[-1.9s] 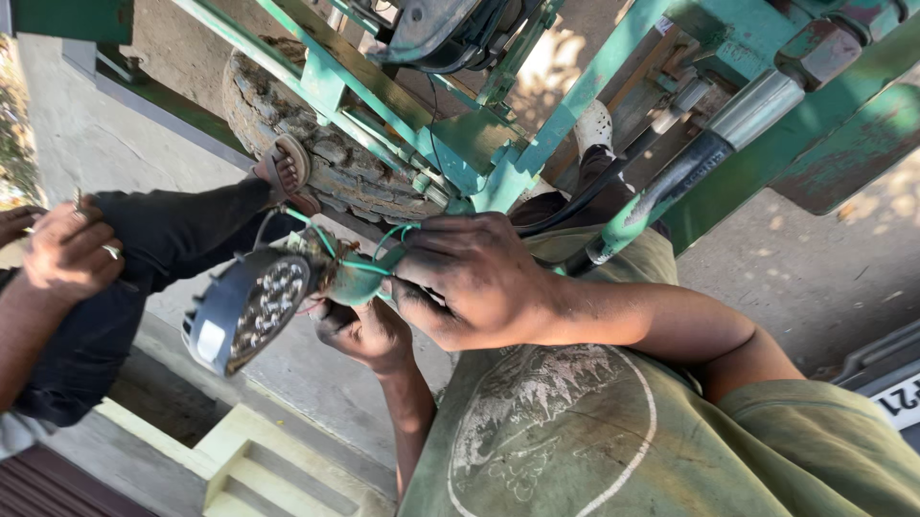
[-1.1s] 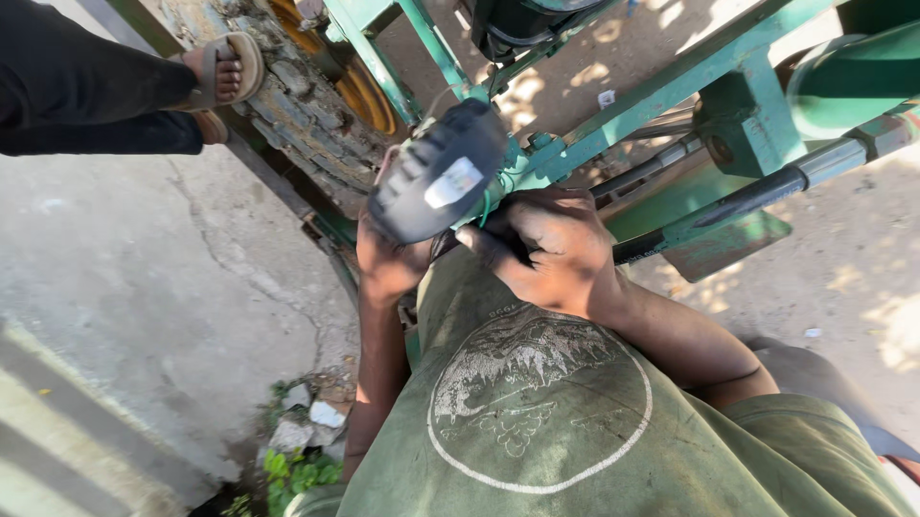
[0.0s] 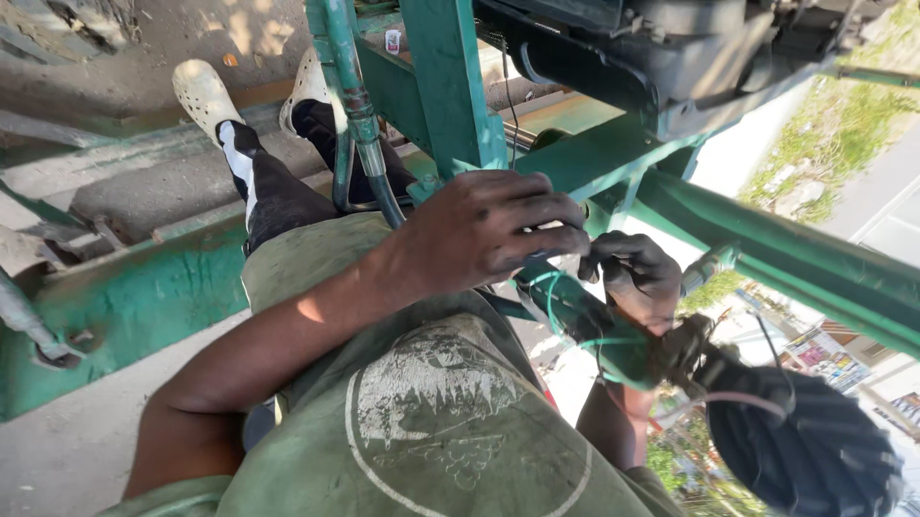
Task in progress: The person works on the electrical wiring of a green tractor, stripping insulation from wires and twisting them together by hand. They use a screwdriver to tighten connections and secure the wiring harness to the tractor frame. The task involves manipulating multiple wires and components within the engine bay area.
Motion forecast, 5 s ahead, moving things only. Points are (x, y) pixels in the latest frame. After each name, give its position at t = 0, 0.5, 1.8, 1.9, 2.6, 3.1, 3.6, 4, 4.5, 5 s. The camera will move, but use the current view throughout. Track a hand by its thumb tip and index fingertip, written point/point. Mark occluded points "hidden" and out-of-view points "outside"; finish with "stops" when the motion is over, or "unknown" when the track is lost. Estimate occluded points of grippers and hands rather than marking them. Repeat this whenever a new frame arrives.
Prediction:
green wire: (558, 302) (557, 298) (568, 342) (578, 338) (523, 269) (540, 311) (573, 322) (578, 298) (553, 269) (546, 269)
left hand: (549, 240)/(576, 237) (500, 224)/(504, 198) (549, 329)/(563, 301) (579, 312)/(571, 292) (500, 148)/(488, 146) (525, 310)/(496, 310) (582, 354)/(553, 337) (600, 325)/(567, 316) (540, 380)/(524, 350) (548, 334)/(542, 317)
right hand: (607, 265)/(596, 251) (581, 263)/(574, 256) (555, 448)/(583, 338) (548, 446)/(585, 319) (624, 327)/(606, 307) (535, 375)/(530, 352) (637, 292)/(617, 281) (613, 219)/(593, 209) (592, 241)/(584, 219) (589, 259)/(581, 250)

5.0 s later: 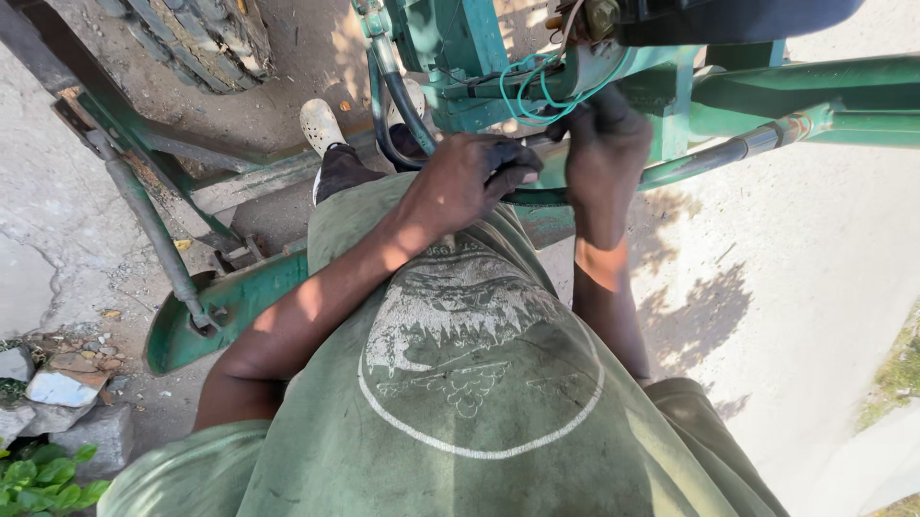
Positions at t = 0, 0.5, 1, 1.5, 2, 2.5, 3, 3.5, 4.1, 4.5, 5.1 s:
green wire: (532, 109) (530, 117) (533, 131) (534, 101) (538, 117) (583, 123) (568, 100) (613, 122) (552, 105) (571, 119) (542, 98)
left hand: (533, 170)/(528, 157) (542, 111)/(496, 80) (526, 114)/(535, 73) (511, 73)/(525, 36) (520, 77)/(516, 66) (538, 114)/(554, 55) (518, 76)/(536, 51) (532, 60)/(569, 27) (450, 150)/(502, 118) (451, 97)/(466, 80) (496, 93)/(530, 27)
right hand: (576, 86)/(566, 78) (569, 127)/(568, 110) (567, 39)/(577, 29) (559, 35)/(564, 8) (583, 83)/(576, 56) (631, 77)/(628, 47) (591, 75)/(639, 5) (717, 74)/(723, 45) (533, 187)/(545, 126) (568, 148)/(593, 123) outside

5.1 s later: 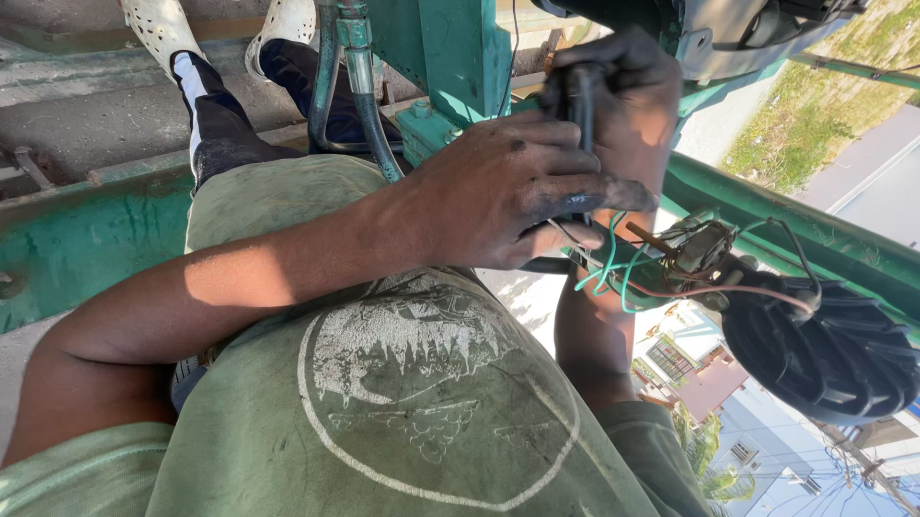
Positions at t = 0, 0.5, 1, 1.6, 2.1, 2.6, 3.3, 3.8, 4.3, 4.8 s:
green wire: (609, 270) (606, 270) (601, 259) (594, 255) (622, 310) (690, 369) (644, 336) (599, 295) (637, 311) (637, 311)
pinkish-brown lamp wire: (712, 290) (712, 290) (712, 290) (712, 290) (712, 290) (724, 286) (682, 226) (638, 193) (673, 265) (715, 281)
left hand: (556, 236)/(611, 196) (532, 307)/(540, 273) (547, 300)/(547, 265) (543, 217)/(564, 197) (589, 315)/(638, 308) (651, 354)/(685, 368) (611, 265)/(668, 284) (560, 239)/(572, 234) (552, 314)/(503, 296) (555, 314)/(512, 309)
right hand: (573, 72)/(560, 68) (628, 165)/(626, 154) (576, 275)/(563, 256) (652, 180)/(667, 159) (575, 272)/(633, 285) (706, 304)/(724, 344) (616, 309)/(662, 330) (602, 296)/(624, 323) (632, 342)/(659, 353) (623, 300)/(603, 291)

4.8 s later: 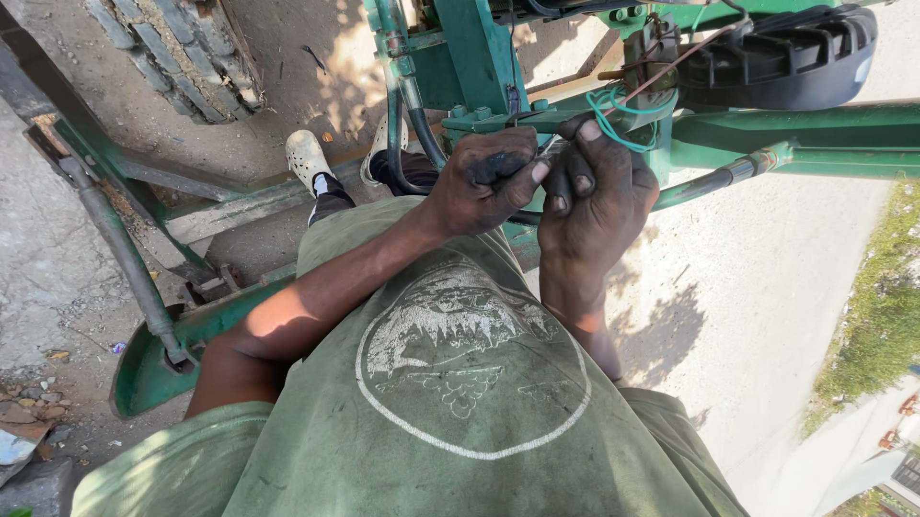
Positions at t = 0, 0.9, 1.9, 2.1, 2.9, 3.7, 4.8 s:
green wire: (618, 129) (618, 129) (640, 147) (657, 169) (612, 161) (617, 174) (553, 155)
pinkish-brown lamp wire: (668, 69) (677, 74) (655, 74) (655, 74) (680, 54) (713, 34) (646, 28)
long thin black wire: (543, 151) (452, 128) hidden hidden hidden (455, 190) (455, 190)
left hand: (549, 168)/(515, 179) (399, 141)/(414, 139) (597, 147)/(605, 134) (604, 191)/(612, 172) (636, 83)/(632, 39) outside/(654, 61) (589, 139)/(595, 95)
right hand: (600, 128)/(582, 128) (631, 183)/(617, 185) (686, 148)/(704, 142) (708, 153)/(728, 148) (547, 207)/(558, 185) (572, 193)/(585, 181) (537, 192)/(547, 170)

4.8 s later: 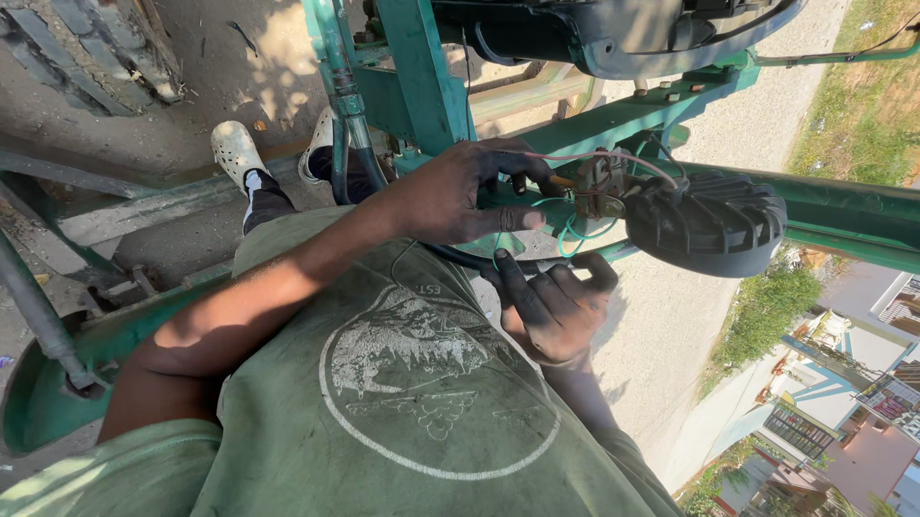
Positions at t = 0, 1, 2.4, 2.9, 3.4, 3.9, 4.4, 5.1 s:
green wire: (506, 241) (554, 242) (482, 222) (477, 230) (476, 238) (468, 208) (516, 219) (460, 302)
left hand: (540, 232)/(546, 180) (547, 131)/(546, 125) (625, 162)/(643, 151) (621, 175)/(658, 150) (623, 176)/(624, 173) (554, 124)/(570, 124) (602, 314)/(593, 300) (468, 354)/(459, 351)
right hand: (489, 270)/(500, 256) (594, 221)/(613, 196) (643, 150)/(669, 143) (653, 147)/(693, 128) (664, 157)/(704, 143) (637, 177)/(631, 167) (636, 162)/(633, 152) (542, 317)/(561, 312)

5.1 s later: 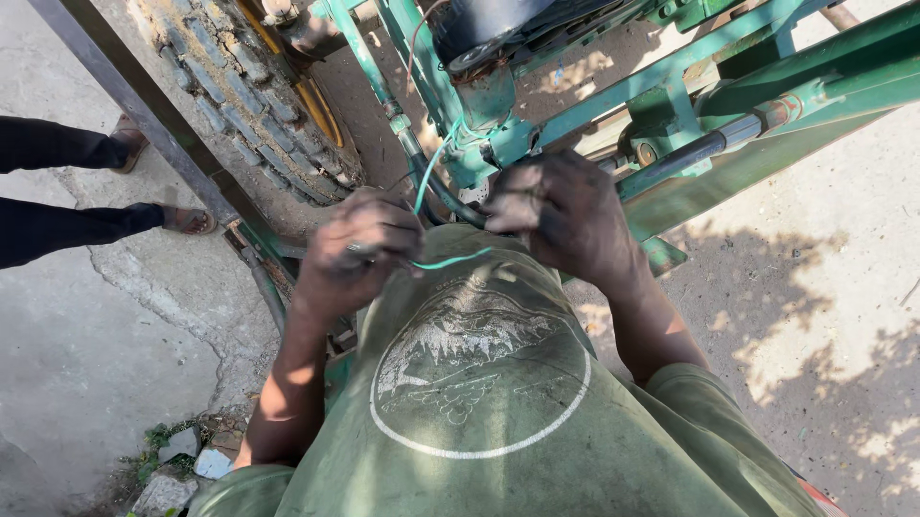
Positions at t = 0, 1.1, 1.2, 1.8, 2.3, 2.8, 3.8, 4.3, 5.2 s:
green wire: (420, 215) (468, 235) (447, 227) (437, 211) (395, 245) (428, 184) (448, 277) (398, 237) (395, 186)
left hand: (411, 251)/(407, 252) (457, 213)/(425, 152) (474, 219)/(444, 154) (383, 208)/(402, 182) (351, 235)/(334, 211) (337, 174)/(336, 171) (413, 267)/(408, 308) (320, 279)/(321, 267) (206, 239)/(217, 244)
right hand: (494, 214)/(491, 194) (458, 282)/(446, 233) (440, 278)/(418, 250) (574, 212)/(598, 224) (526, 258)/(526, 259) (529, 172)/(552, 165) (541, 162)/(575, 167) (530, 167)/(554, 166) (662, 148)/(648, 178)

